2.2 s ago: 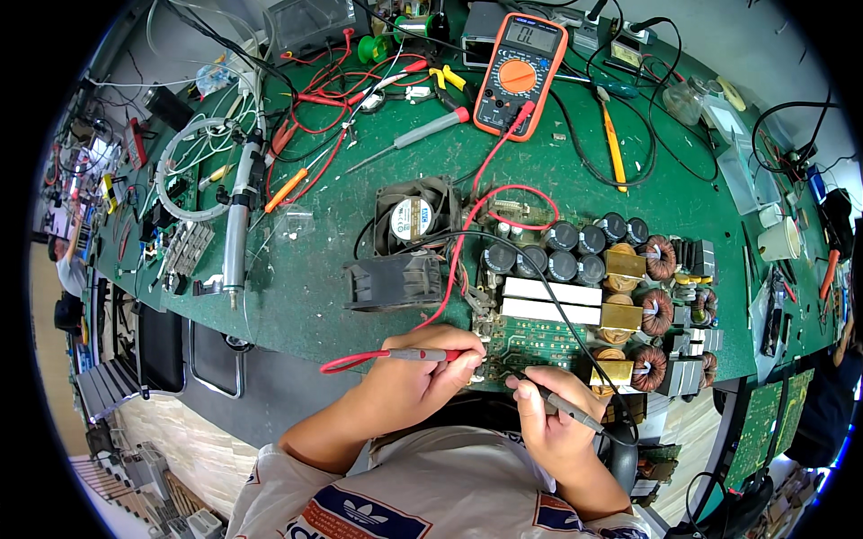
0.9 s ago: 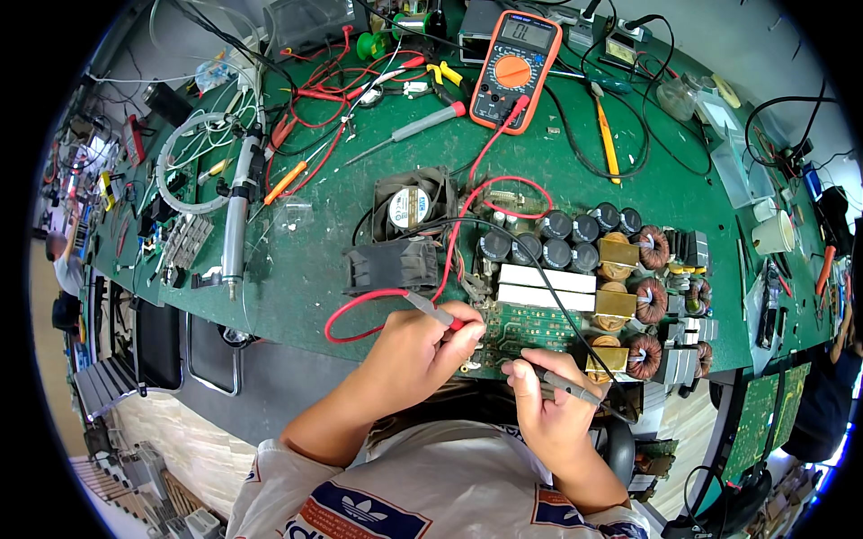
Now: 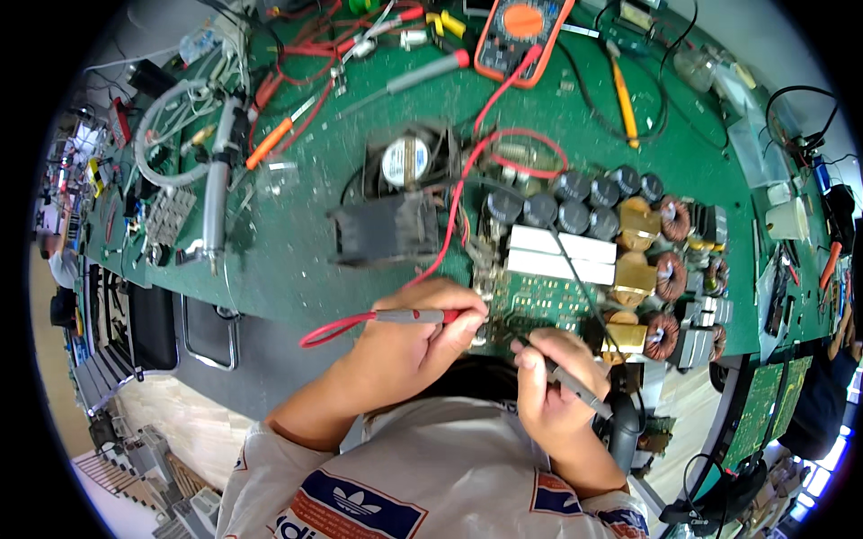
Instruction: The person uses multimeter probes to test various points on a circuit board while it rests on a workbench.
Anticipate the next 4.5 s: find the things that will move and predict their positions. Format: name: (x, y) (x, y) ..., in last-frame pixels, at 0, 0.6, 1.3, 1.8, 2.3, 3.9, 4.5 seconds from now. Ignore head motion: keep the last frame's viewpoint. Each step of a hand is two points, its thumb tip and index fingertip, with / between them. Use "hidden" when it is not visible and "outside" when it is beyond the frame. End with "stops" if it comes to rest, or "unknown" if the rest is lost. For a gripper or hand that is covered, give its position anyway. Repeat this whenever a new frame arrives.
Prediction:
red and grey multimeter probe: (425, 317) (408, 327) (399, 330) (405, 341) (400, 342) (423, 328) (397, 324)
black and grey multimeter probe: (560, 373) (564, 372) (575, 367) (577, 363) (575, 363) (565, 364) (579, 367)
right hand: (517, 351)/(534, 338) (523, 353)/(540, 340) (537, 358)/(553, 335) (534, 357)/(552, 331) (530, 361)/(549, 331) (521, 349)/(537, 334) (528, 357)/(545, 334)

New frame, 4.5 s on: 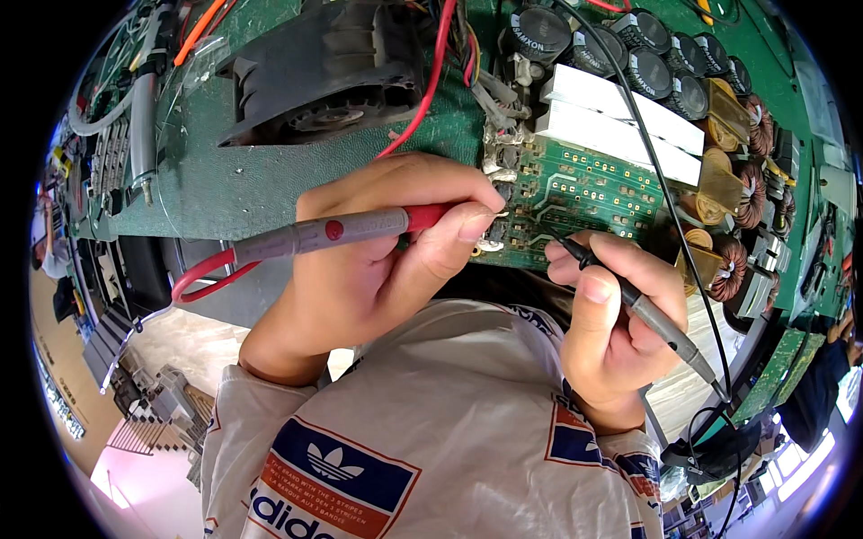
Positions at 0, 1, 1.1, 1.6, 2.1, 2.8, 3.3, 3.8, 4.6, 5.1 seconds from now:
red and grey multimeter probe: (364, 225) (407, 259) (416, 248) (420, 233) (413, 232) (367, 224) (375, 232) (378, 239) (412, 238) (413, 233)
black and grey multimeter probe: (636, 300) (598, 315) (604, 302) (602, 289) (599, 282) (637, 294) (642, 285) (644, 286) (604, 287) (604, 287)
left hand: (481, 215)/(483, 196) (486, 239)/(493, 217) (489, 230)/(497, 213) (491, 222)/(497, 208) (486, 223)/(488, 206) (475, 211)/(482, 198) (491, 211)/(493, 187) (492, 208)/(499, 188) (495, 217)/(497, 196) (497, 216)/(499, 195)
right hand: (565, 274)/(592, 242) (540, 276)/(566, 254) (540, 269)/(569, 248) (552, 258)/(569, 238) (540, 256)/(562, 240) (575, 266)/(598, 239) (581, 261)/(603, 226) (576, 264)/(602, 228) (543, 252)/(570, 234) (542, 253)/(571, 234)

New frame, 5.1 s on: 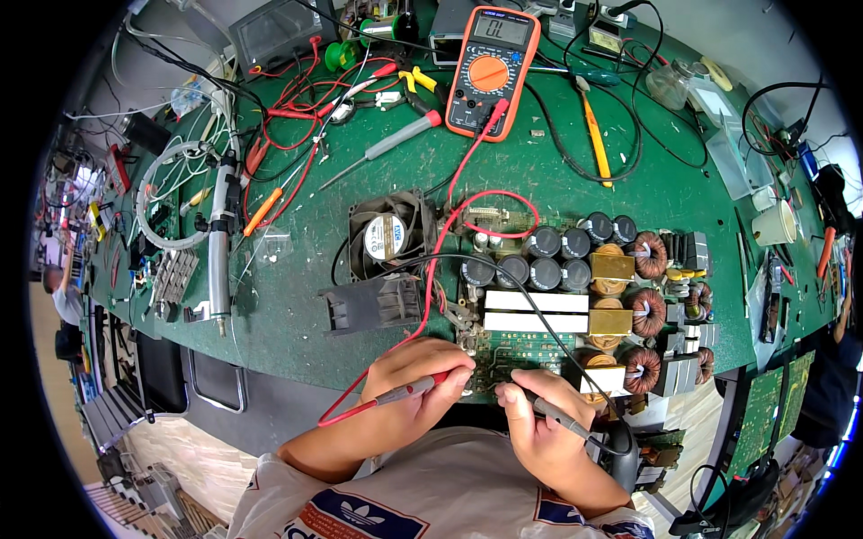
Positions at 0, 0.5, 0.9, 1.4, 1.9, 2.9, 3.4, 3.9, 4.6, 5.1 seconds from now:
red and grey multimeter probe: (419, 385) (421, 381) (399, 374) (401, 379) (400, 381) (417, 389) (423, 385) (420, 381) (402, 375) (374, 379)
black and grey multimeter probe: (542, 406) (544, 403) (561, 404) (562, 405) (563, 404) (543, 411) (542, 409) (553, 419) (568, 434) (582, 429)
right hand: (499, 391)/(515, 377) (505, 388)/(519, 373) (521, 395)/(532, 376) (516, 396)/(529, 376) (517, 398)/(530, 377) (498, 399)/(514, 384) (497, 396)/(513, 384) unknown

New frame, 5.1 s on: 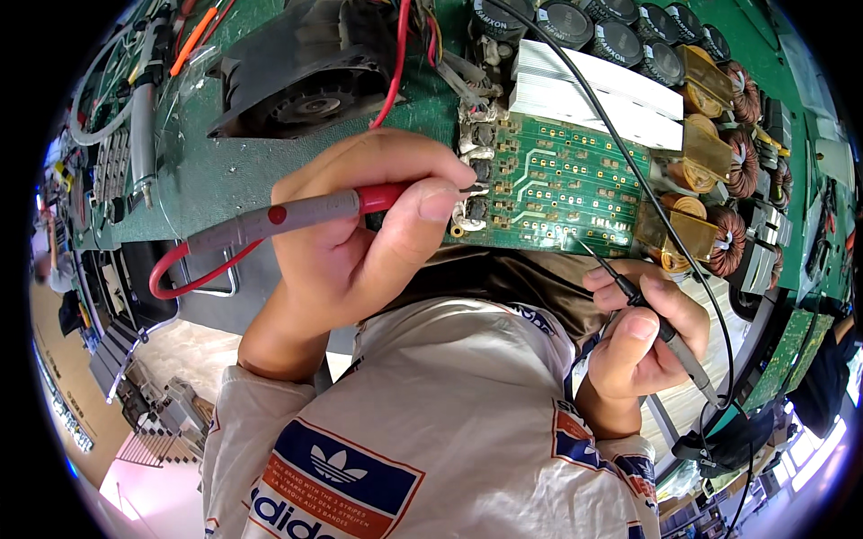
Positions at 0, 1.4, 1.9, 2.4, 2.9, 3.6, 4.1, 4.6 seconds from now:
red and grey multimeter probe: (310, 210) (485, 364) (483, 360) (485, 361) (492, 374) (486, 366) (511, 333) (521, 310)
black and grey multimeter probe: (651, 317) (694, 318) (692, 318) (691, 317) (686, 330) (686, 322) (673, 319) (677, 312)
left hand: (451, 195)/(452, 176) (568, 322)/(584, 270) (561, 318)/(590, 270) (554, 314)/(592, 271) (557, 322)/(596, 275) (558, 317)/(585, 278) (562, 311)/(588, 281) (569, 302)/(591, 268)
right hand: (621, 320)/(656, 275) (676, 332)/(689, 289) (672, 320)/(683, 284) (669, 318)/(684, 282) (636, 324)/(673, 296) (651, 310)/(669, 285) (641, 295)/(653, 284) (646, 291)/(660, 275)

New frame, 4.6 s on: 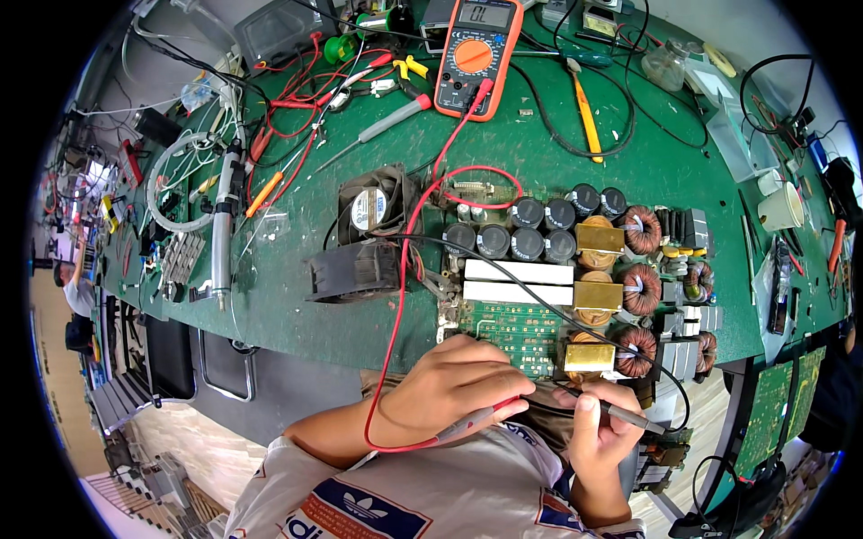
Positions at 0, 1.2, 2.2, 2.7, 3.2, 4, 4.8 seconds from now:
red and grey multimeter probe: (480, 416) (462, 437) (462, 442) (466, 451) (461, 444) (462, 443) (492, 424)
right hand: (580, 399)/(590, 386) (599, 404)/(606, 386) (598, 406)/(609, 384) (610, 404)/(611, 384) (599, 407)/(611, 384) (562, 415)/(583, 400) (584, 401)/(593, 389)

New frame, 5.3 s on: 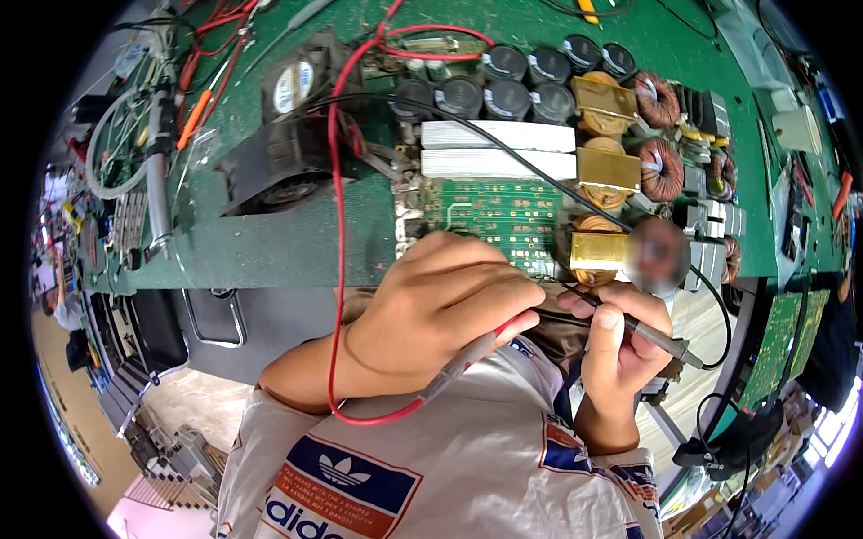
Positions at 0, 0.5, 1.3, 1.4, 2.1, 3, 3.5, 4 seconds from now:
red and grey multimeter probe: (475, 350) (459, 375) (406, 316) (406, 316) (407, 318) (405, 307) (444, 275) (450, 261)
black and grey multimeter probe: (634, 325) (640, 343) (632, 267) (630, 266) (620, 263) (619, 272) (632, 262) (626, 257)
left hand: (522, 321)/(535, 292) (514, 328)/(530, 299) (474, 283)/(482, 244) (474, 283)/(484, 244) (476, 286)/(483, 249) (476, 276)/(479, 248) (486, 272)/(496, 243) (493, 264)/(497, 239)
right hand: (595, 310)/(604, 293) (598, 332)/(617, 311) (640, 273)/(629, 233) (640, 273)/(628, 232) (615, 263)/(608, 234) (585, 264)/(598, 238) (571, 255)/(584, 242) (572, 250)/(583, 239)

